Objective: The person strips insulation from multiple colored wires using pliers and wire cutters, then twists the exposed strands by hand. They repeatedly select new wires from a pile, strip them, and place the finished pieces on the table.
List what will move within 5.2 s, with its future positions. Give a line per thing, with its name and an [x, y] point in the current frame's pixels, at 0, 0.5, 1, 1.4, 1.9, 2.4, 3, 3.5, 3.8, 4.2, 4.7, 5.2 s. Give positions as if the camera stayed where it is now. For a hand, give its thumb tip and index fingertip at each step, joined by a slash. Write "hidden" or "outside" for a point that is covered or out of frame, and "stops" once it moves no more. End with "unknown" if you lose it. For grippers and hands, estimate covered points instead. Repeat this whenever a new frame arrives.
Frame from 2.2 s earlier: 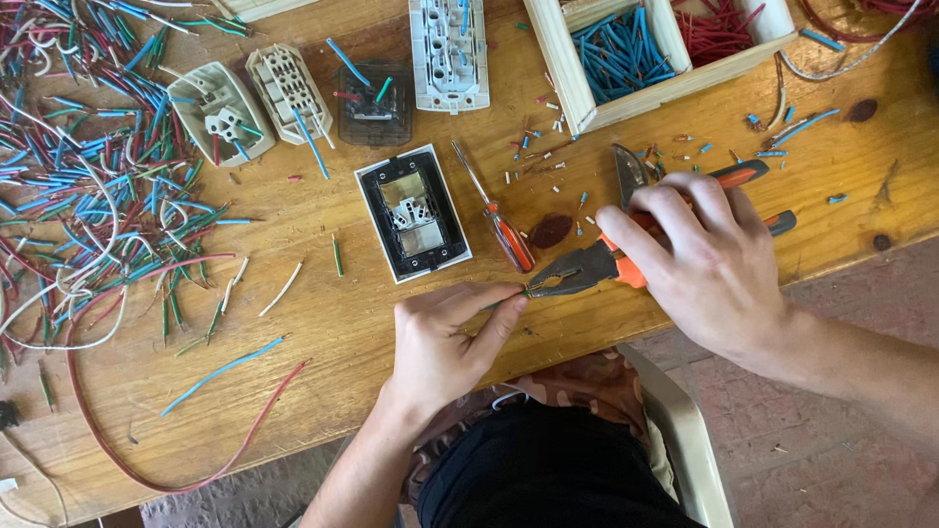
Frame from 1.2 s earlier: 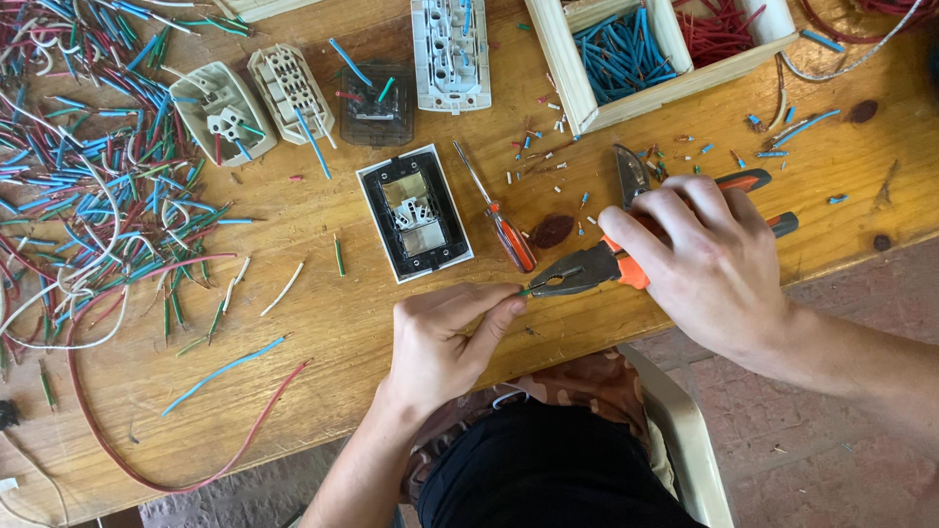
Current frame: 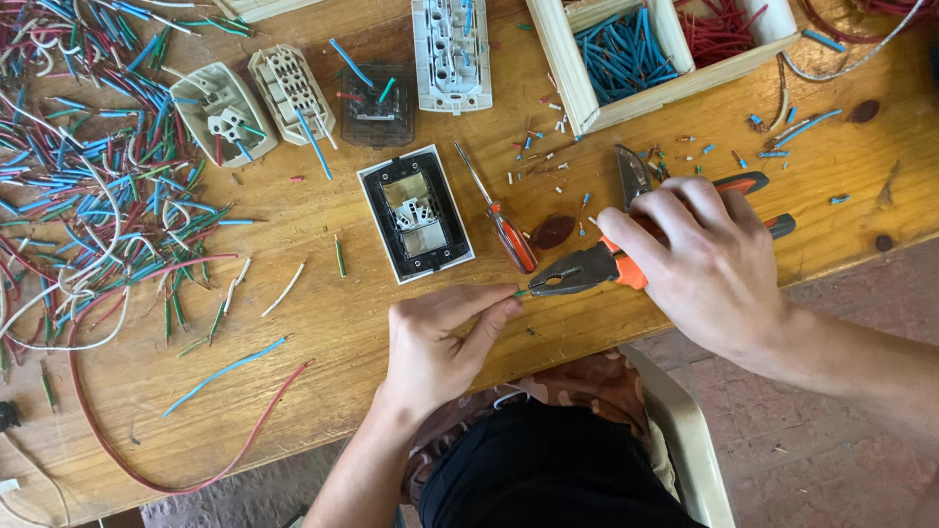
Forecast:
orange-and-grey combination pliers: [634, 254] [632, 255] [634, 256] [634, 253] [631, 253] [625, 255] [628, 255] [627, 258] [629, 257] [634, 257] [634, 253] [705, 222]
short green wire piece: [512, 298] [510, 299] [510, 300] [501, 300] [496, 303] [498, 304] [497, 304] [501, 306] [503, 305] [502, 305] [491, 306] [534, 293]
left hand: [512, 304]/[514, 292] [512, 307]/[514, 299] [512, 303]/[518, 308] [520, 316]/[511, 290] [501, 309]/[505, 296] [501, 310]/[503, 299] [503, 308]/[505, 297] [497, 313]/[505, 304] [500, 315]/[503, 309] [517, 328]/[515, 307] [498, 310]/[502, 303] [533, 290]/[545, 313]
right hand: [652, 228]/[614, 220] [647, 231]/[613, 221] [656, 225]/[613, 220] [653, 228]/[612, 219] [647, 227]/[608, 222] [640, 230]/[604, 223] [633, 232]/[607, 226] [635, 234]/[606, 226] [634, 232]/[608, 226] [643, 230]/[609, 223] [652, 226]/[615, 218] [693, 243]/[714, 178]

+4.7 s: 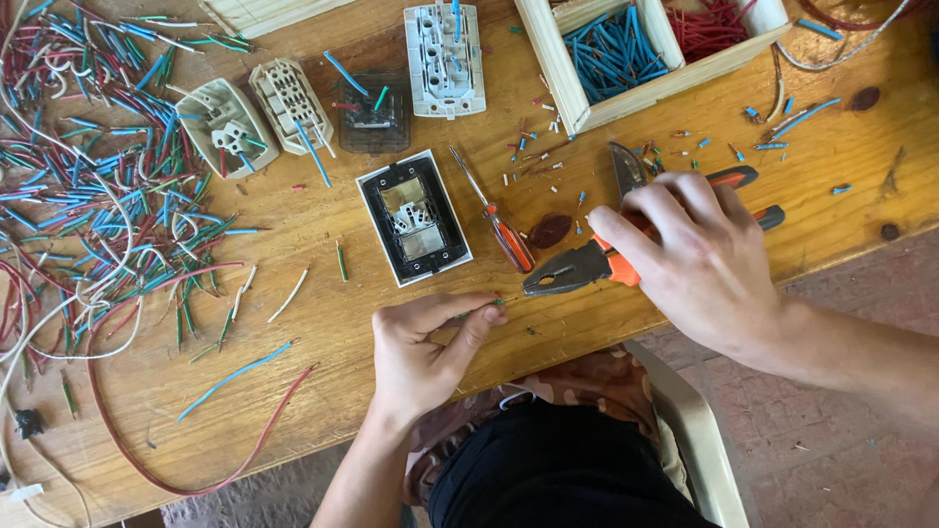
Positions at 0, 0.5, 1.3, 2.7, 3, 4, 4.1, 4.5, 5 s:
orange-and-grey combination pliers: [628, 251] [701, 217] [763, 168] stops
short green wire piece: [486, 307] [527, 292] [609, 248] [539, 272] [491, 286] [443, 321] [441, 321] [445, 321] [442, 309]
left hand: [492, 310]/[497, 303] [526, 289]/[539, 312] [613, 257]/[619, 273] [541, 282]/[544, 275] [491, 287]/[508, 286] [440, 320]/[448, 317] [441, 317]/[451, 324] [441, 317]/[452, 318] [437, 307]/[448, 312]
right hand: [645, 223]/[606, 216] [689, 239]/[707, 173] [733, 182]/[788, 143] [583, 262]/[581, 246] [510, 287]/[506, 288] [452, 323]/[454, 338] [451, 325]/[448, 340] [455, 329]/[452, 342] [450, 308]/[451, 319]

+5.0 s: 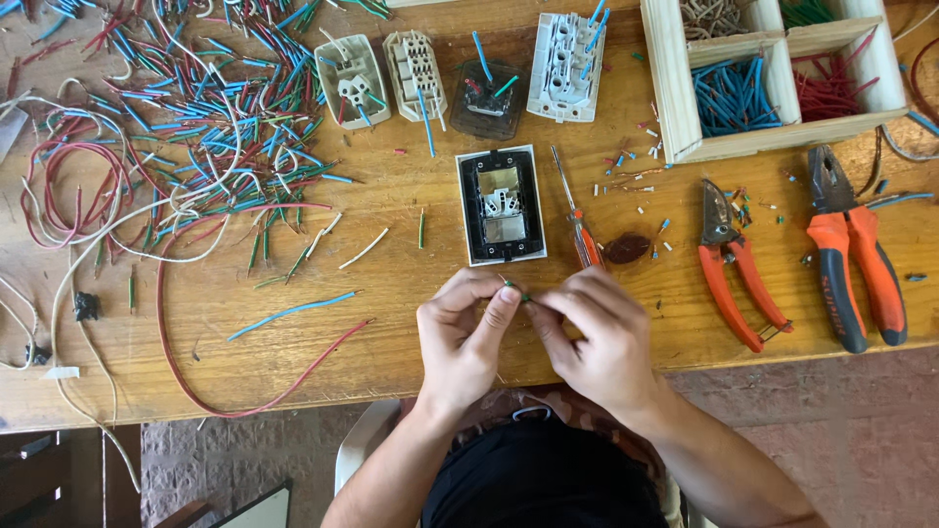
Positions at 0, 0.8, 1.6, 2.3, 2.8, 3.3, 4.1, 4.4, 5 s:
short green wire piece: [519, 292] [508, 291] [490, 293] [493, 288] [497, 287] [487, 290] [496, 292] [541, 286] [518, 272]
left hand: [511, 290]/[520, 297] [504, 285]/[510, 288] [485, 280]/[489, 288] [486, 282]/[494, 288] [487, 282]/[488, 280] [480, 279]/[477, 282] [496, 300]/[494, 298] [493, 293]/[486, 285] [484, 308]/[472, 293]
right hand: [531, 292]/[530, 302] [520, 295]/[520, 307] [497, 298]/[493, 301] [502, 292]/[504, 299] [507, 288]/[508, 300] [501, 301]/[497, 307] [501, 303]/[498, 306] [540, 296]/[544, 296] [531, 276]/[530, 275]

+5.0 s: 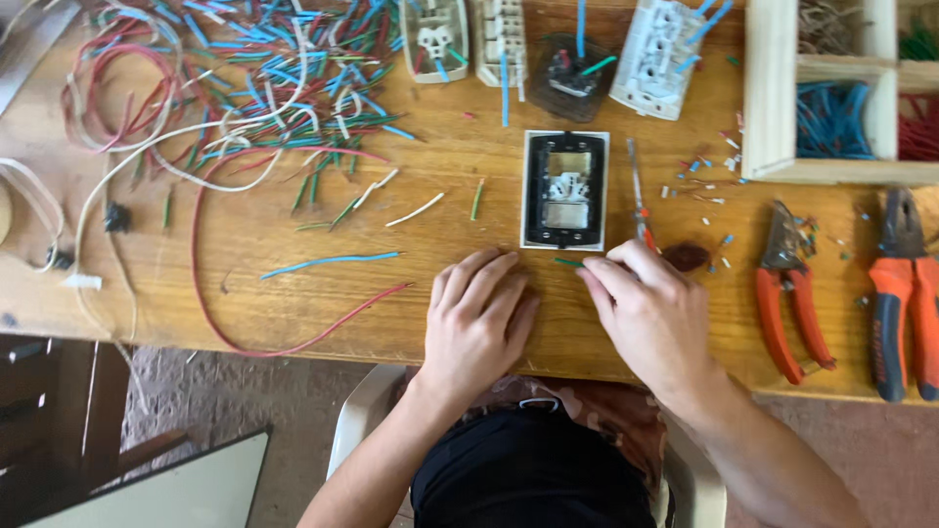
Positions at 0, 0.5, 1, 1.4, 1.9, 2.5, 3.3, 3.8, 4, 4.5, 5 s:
left hand: [535, 292]/[525, 276] [513, 304]/[506, 292] [377, 318]/[400, 306] [334, 261]/[339, 258] [384, 232]/[378, 221] [404, 225]/[392, 200] [403, 199]/[358, 157] [378, 219]/[329, 170] [374, 225]/[322, 172] [334, 219]/[277, 175] [333, 209]/[272, 162]
right hand: [587, 269]/[586, 268] [547, 298]/[543, 294] [505, 310]/[499, 298] [470, 320]/[472, 305] [459, 265]/[467, 252] [419, 135]/[435, 141] [420, 140]/[434, 146] [330, 127]/[347, 133] [298, 136]/[314, 143] [295, 136]/[309, 147] [281, 87]/[288, 92]

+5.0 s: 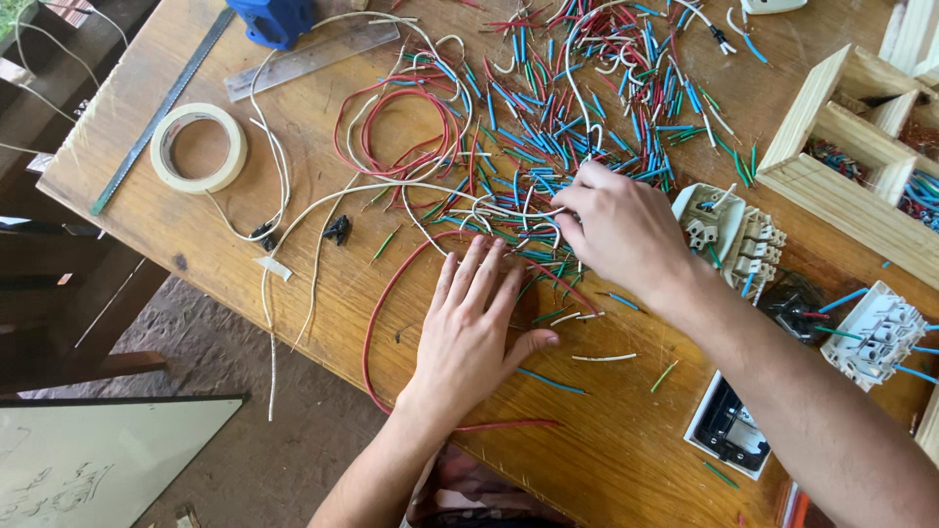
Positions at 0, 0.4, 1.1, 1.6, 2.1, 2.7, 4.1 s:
left hand: [565, 343]/[522, 267] [568, 322]/[525, 241] [565, 315]/[526, 242] [564, 313]/[522, 237] [564, 311]/[519, 245] [562, 315]/[519, 250] [564, 310]/[525, 253]
right hand: [564, 211]/[560, 211] [562, 213]/[558, 213] [528, 201]/[528, 211] [558, 214]/[563, 230] [584, 213]/[592, 232] [580, 225]/[567, 225] [614, 214]/[585, 189]

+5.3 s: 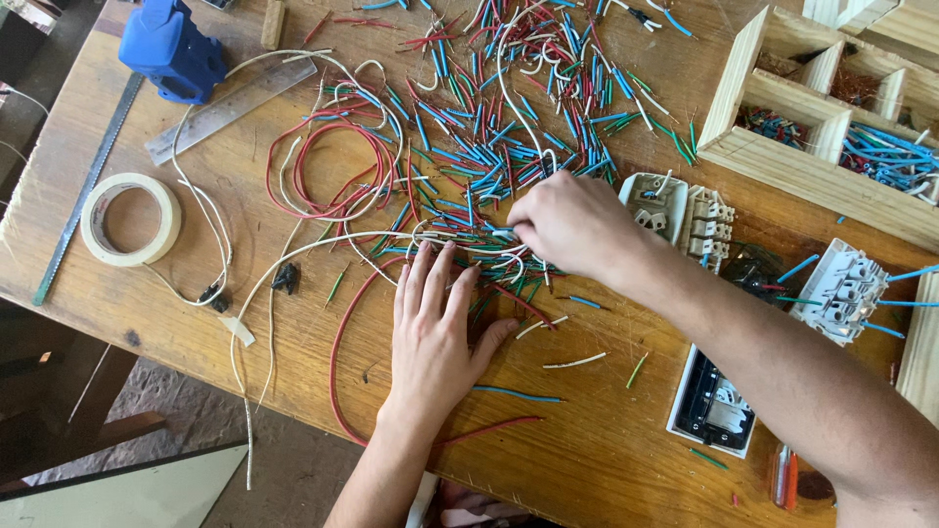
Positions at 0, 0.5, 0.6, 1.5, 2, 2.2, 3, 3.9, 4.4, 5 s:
short blue wire piece: [503, 232] [506, 235] [506, 233] [504, 237] [503, 240] [479, 276] [484, 288] [512, 323] [525, 331] [527, 339]
left hand: [521, 322]/[478, 270] [522, 322]/[477, 271] [521, 322]/[477, 270] [521, 322]/[478, 270] [492, 303]/[449, 256] [485, 305]/[441, 261] [454, 298]/[448, 294] [496, 332]/[500, 327] [501, 341]/[504, 338] [504, 348]/[508, 348]
right hand: [520, 211]/[527, 238] [516, 226]/[511, 235] [521, 216]/[509, 228] [514, 227]/[504, 226] [505, 237]/[491, 231] [500, 271]/[480, 268] [517, 291]/[514, 296] [523, 313]/[523, 310] [543, 323]/[535, 327] [562, 323]/[552, 325]

